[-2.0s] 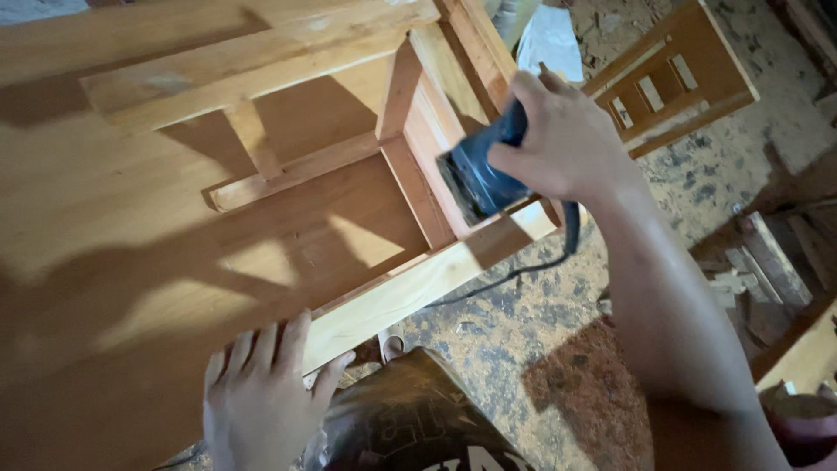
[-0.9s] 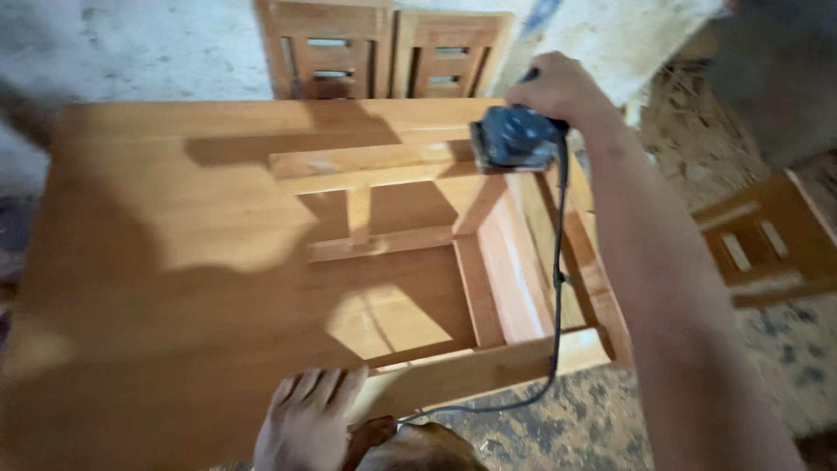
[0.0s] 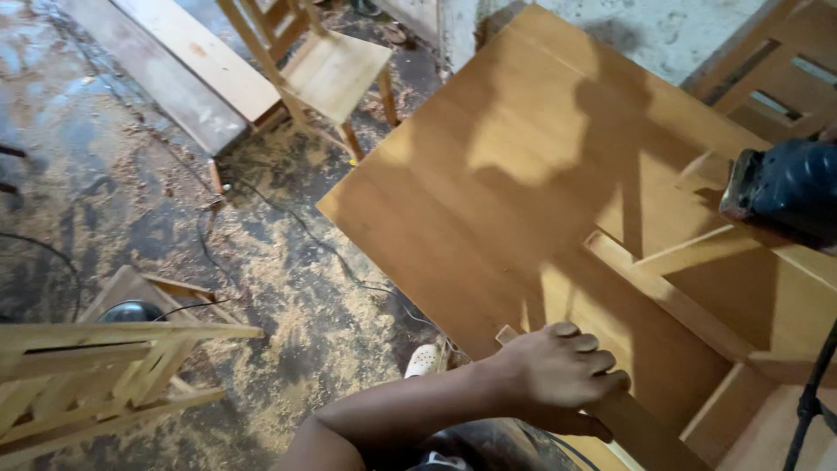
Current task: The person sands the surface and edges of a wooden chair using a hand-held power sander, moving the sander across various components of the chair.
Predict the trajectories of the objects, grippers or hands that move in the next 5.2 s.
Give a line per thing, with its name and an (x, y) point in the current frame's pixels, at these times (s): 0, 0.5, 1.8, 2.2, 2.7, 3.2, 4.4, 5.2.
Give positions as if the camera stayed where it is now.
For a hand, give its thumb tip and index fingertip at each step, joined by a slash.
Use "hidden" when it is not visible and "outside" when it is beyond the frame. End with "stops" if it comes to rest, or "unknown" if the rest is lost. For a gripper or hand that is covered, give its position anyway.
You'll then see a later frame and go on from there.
blue corded power sander: hidden hidden outside (787, 161) (738, 137) (723, 146) outside (765, 159)
left hand: (602, 440)/(611, 385) (588, 423)/(596, 373) (590, 427)/(598, 368) (607, 431)/(611, 369) (604, 422)/(617, 360) (604, 423)/(616, 360) (603, 419)/(619, 355) (608, 418)/(610, 360)

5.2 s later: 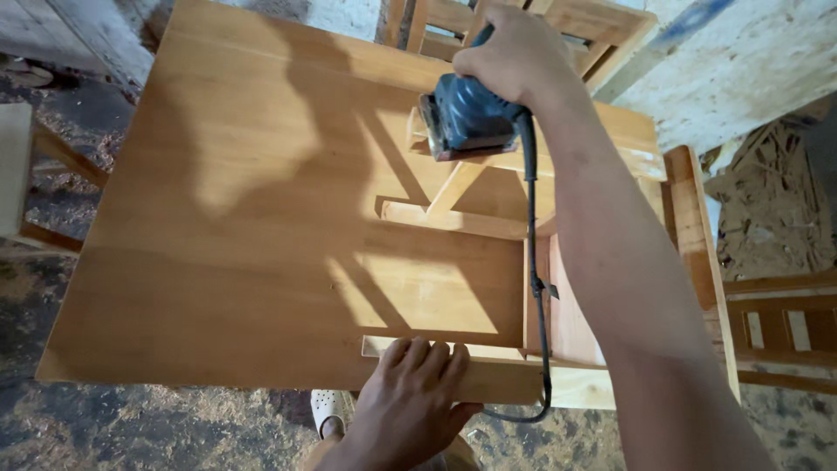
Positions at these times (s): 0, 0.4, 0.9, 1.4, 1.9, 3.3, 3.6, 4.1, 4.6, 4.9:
blue corded power sander: (471, 115) (478, 111) (448, 104) (436, 121) (627, 165) (661, 157) stops
left hand: (479, 412)/(457, 356) (474, 411)/(453, 354) (477, 409)/(453, 352) (471, 416)/(451, 353) (462, 417)/(453, 352) (457, 418)/(455, 356) (467, 418)/(453, 358) stops
right hand: (464, 69)/(486, 38) (470, 67)/(491, 25) (434, 53)/(455, 22) (430, 58)/(455, 25) (639, 123)/(663, 104) (673, 119)/(693, 103) (671, 126)/(692, 107) (673, 124)/(699, 106) stops

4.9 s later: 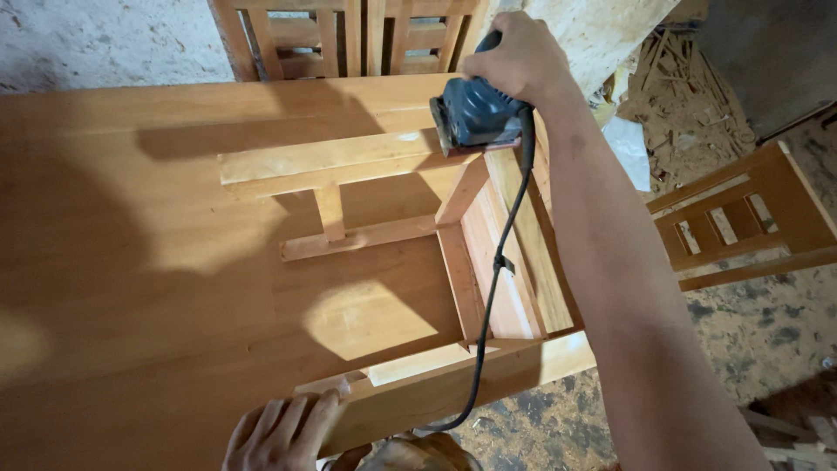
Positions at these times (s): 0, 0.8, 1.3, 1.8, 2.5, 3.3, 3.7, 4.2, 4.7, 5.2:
blue corded power sander: (480, 113) (476, 89) (462, 86) (459, 93) (408, 125) (412, 117) (374, 117) (455, 105) (403, 110) (403, 107)
left hand: (357, 437)/(336, 375) (352, 433)/(331, 382) (363, 441)/(327, 388) (364, 431)/(335, 384) (322, 424)/(313, 401) (361, 449)/(334, 392) (365, 456)/(337, 393) (364, 452)/(335, 392) (363, 452)/(336, 398) (348, 443)/(334, 409)
right hand: (474, 70)/(497, 42) (467, 44)/(491, 26) (448, 46)/(471, 24) (442, 52)/(460, 37) (385, 72)/(404, 50) (391, 71)/(407, 36) (350, 72)/(371, 43) (442, 59)/(462, 43) (381, 60)/(408, 38) (382, 58)/(401, 22)

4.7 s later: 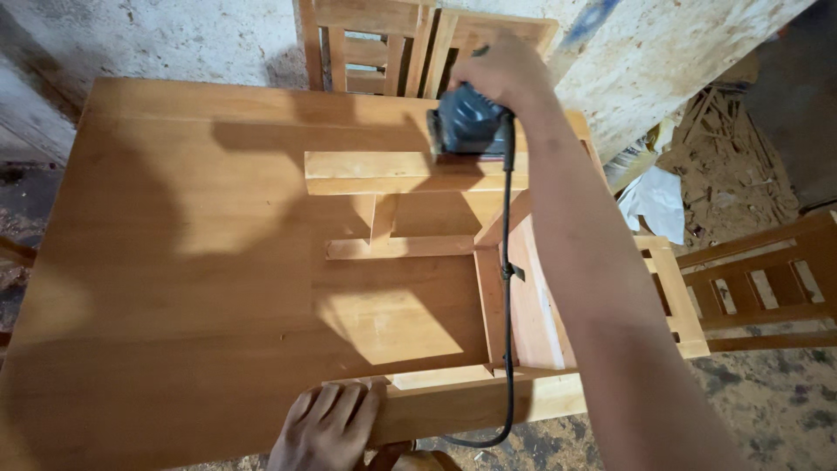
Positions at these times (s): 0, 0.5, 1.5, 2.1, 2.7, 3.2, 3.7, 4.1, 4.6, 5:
blue corded power sander: (469, 124) (471, 121) (528, 140) (383, 137) (320, 139) (297, 172) (468, 145) (508, 135) (352, 161) (445, 273)
left hand: (392, 437)/(372, 381) (377, 428)/(366, 394) (385, 422)/(375, 372) (410, 442)/(384, 390) (413, 437)/(387, 385) (403, 437)/(385, 371) (414, 430)/(387, 376) (412, 424)/(386, 367) (412, 423)/(387, 369) (287, 457)/(259, 423)
right hand: (459, 76)/(484, 61) (462, 74)/(482, 46) (525, 101)/(549, 85) (358, 93)/(382, 61) (283, 88)/(311, 60) (267, 107)/(285, 69) (457, 97)/(480, 66) (508, 93)/(535, 64) (328, 123)/(348, 117) unknown

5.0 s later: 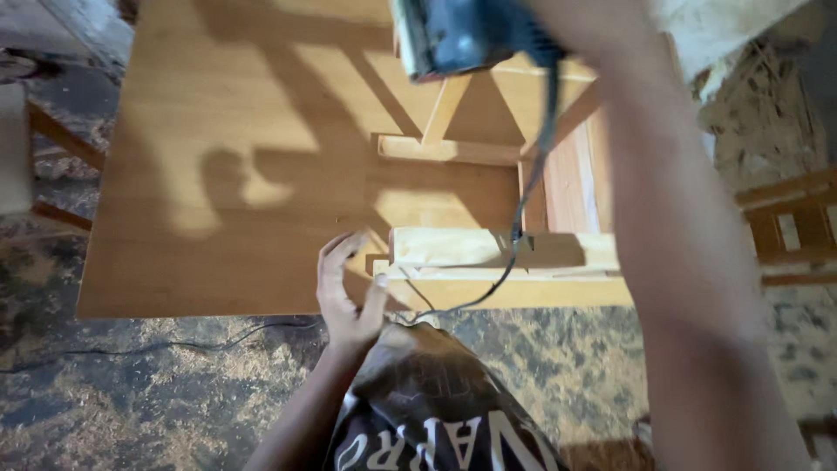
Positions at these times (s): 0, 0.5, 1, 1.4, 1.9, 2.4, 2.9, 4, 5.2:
blue corded power sander: (537, 132) (719, 334) (551, 325) (507, 224) (495, 138) (476, 135) (502, 132) (483, 135) (505, 130)
left hand: (376, 277)/(357, 243) (443, 343)/(445, 316) (430, 350)/(434, 326) (415, 300)/(413, 294) (399, 208)/(391, 195) (416, 221)/(411, 207) (427, 236)/(422, 218) stops

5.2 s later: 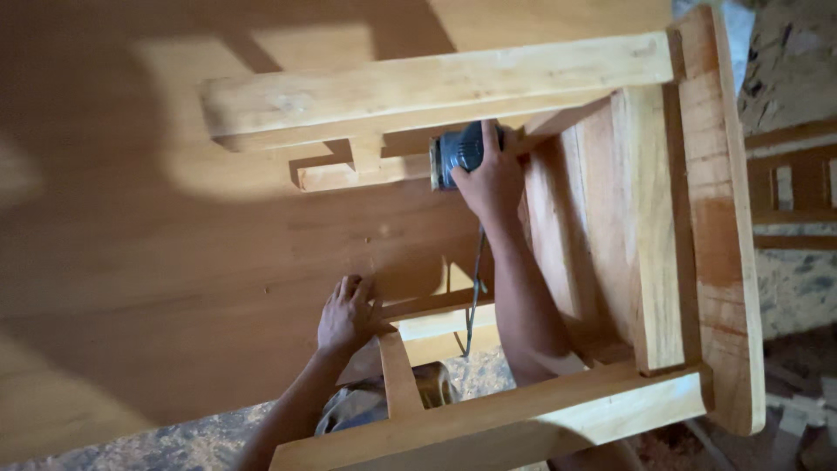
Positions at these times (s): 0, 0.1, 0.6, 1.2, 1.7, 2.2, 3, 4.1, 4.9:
blue corded power sander: (462, 154) (454, 157) (409, 158) (460, 156) (387, 211) (303, 225) (294, 170) (322, 167) (305, 167)
left hand: (384, 307)/(371, 282) (383, 305)/(372, 282) (380, 300)/(371, 276) (385, 304)/(372, 279) (370, 279)/(342, 238) (323, 268)/(275, 209) (307, 188)/(253, 138) (337, 186)/(294, 132) (316, 184)/(268, 134)
right hand: (460, 165)/(492, 111) (452, 172)/(480, 121) (403, 171)/(425, 118) (460, 172)/(487, 118) (390, 233)/(406, 173) (306, 246)/(315, 192) (401, 323)/(406, 313) (418, 220)/(420, 209) (394, 274)/(408, 257)

